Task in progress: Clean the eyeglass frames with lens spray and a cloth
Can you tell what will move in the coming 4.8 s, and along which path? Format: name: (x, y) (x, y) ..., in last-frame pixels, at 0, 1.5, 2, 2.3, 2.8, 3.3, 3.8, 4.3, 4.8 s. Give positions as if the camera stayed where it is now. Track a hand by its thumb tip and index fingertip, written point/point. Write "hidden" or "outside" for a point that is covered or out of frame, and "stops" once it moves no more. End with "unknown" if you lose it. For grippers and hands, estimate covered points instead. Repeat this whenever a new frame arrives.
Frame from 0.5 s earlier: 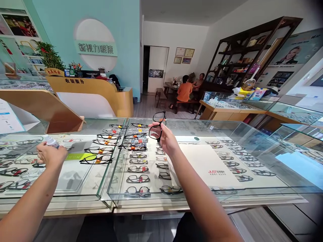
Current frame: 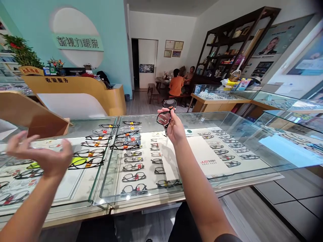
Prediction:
black-framed eyeglasses: (167, 112) (179, 109) (172, 110) (169, 111) (166, 112) (147, 125) (136, 136) (132, 139) (133, 140)
cream cleaning cloth: (191, 158) (154, 170) (152, 171) (152, 172) (150, 167) (121, 146) (115, 141) (113, 141) (115, 143)
right hand: (171, 108)/(164, 110) (185, 104)/(176, 105) (178, 106)/(170, 108) (174, 107)/(166, 110) (170, 110)/(162, 112) (149, 123)/(142, 130) (135, 134)/(129, 143) (132, 137)/(126, 146) (132, 139)/(127, 148)

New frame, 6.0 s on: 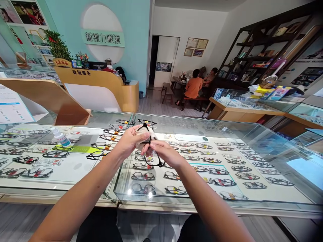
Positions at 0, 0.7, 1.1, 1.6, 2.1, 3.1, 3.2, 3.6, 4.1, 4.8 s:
black-framed eyeglasses: (150, 144) (154, 142) (151, 145) (150, 144) (153, 141) (150, 145) (151, 145) (151, 146) (162, 135) (157, 138)
cream cleaning cloth: (144, 139) (149, 139) (143, 142) (141, 146) (147, 143) (141, 145) (138, 148) (142, 145) (142, 142) (144, 143)
left hand: (151, 134)/(145, 133) (151, 137)/(151, 128) (152, 134)/(142, 132) (154, 133)/(145, 133) (151, 130)/(149, 137) (152, 133)/(141, 136) (148, 128)/(142, 137) (151, 133)/(145, 136) (146, 126)/(144, 127) (146, 127)/(147, 125)
right hand: (149, 144)/(143, 154) (156, 141)/(149, 150) (150, 146)/(146, 158) (151, 144)/(145, 154) (154, 139)/(147, 149) (149, 144)/(145, 156) (150, 143)/(146, 156) (150, 144)/(145, 156) (162, 135)/(153, 144) (156, 135)/(148, 145)

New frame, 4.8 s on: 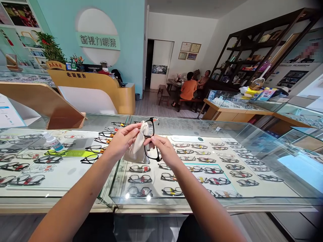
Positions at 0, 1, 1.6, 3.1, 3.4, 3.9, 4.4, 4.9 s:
black-framed eyeglasses: (152, 139) (150, 143) (147, 149) (155, 133) (156, 133) (158, 133) (208, 119) (179, 116)
cream cleaning cloth: (139, 145) (139, 148) (132, 156) (146, 155) (144, 156) (148, 162) (191, 170) (175, 162)
left hand: (141, 129)/(142, 127) (145, 132)/(146, 136) (141, 129)/(138, 139) (151, 137)/(153, 141) (151, 135)/(152, 140) (154, 135)/(156, 142) (196, 139)/(192, 141) (170, 172)/(172, 165)
right hand: (151, 137)/(143, 146) (149, 140)/(144, 153) (145, 146)/(141, 158) (154, 135)/(144, 138) unknown

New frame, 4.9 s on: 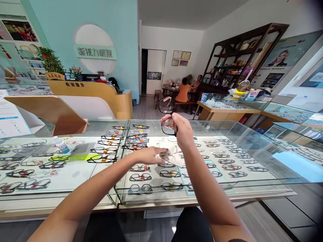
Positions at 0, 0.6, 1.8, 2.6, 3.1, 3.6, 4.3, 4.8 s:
black-framed eyeglasses: (169, 116) (155, 127) (148, 125) (143, 121) stops
cream cleaning cloth: (169, 154) (166, 138) stops
left hand: (166, 164)/(168, 159) (137, 129)/(139, 131) (141, 134)/(131, 117) (139, 129)/(124, 114) (139, 128)/(124, 116) stops
right hand: (172, 112)/(163, 121) (156, 125)/(152, 135) (157, 130)/(159, 118) (151, 129)/(160, 115) (152, 128)/(159, 115) stops

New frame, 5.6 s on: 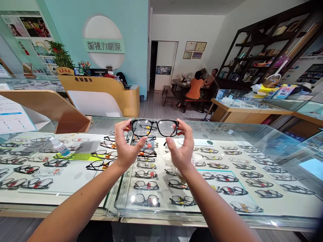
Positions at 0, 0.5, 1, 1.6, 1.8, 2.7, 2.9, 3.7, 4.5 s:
right hand: (167, 137)/(176, 120) (165, 137)/(177, 120) (165, 136)/(175, 121) (165, 136)/(172, 122) (166, 136)/(173, 121) (165, 136)/(178, 119) (164, 136)/(177, 118) (162, 136)/(171, 118) (162, 138)/(168, 122)

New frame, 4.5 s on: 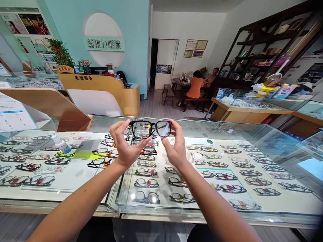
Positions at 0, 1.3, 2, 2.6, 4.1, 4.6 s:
black-framed eyeglasses: (152, 128) (152, 124) (154, 125) (157, 130) (156, 128) (160, 136)
left hand: (152, 138)/(129, 120) (148, 132)/(130, 113) (147, 134)/(131, 114) (152, 139)/(131, 119) (151, 135)/(137, 116) (157, 142)/(148, 121)
right hand: (163, 137)/(169, 121) (169, 137)/(177, 116) (179, 129)/(176, 118) (183, 124)/(172, 122) (176, 125)/(171, 124) (163, 134)/(161, 138)

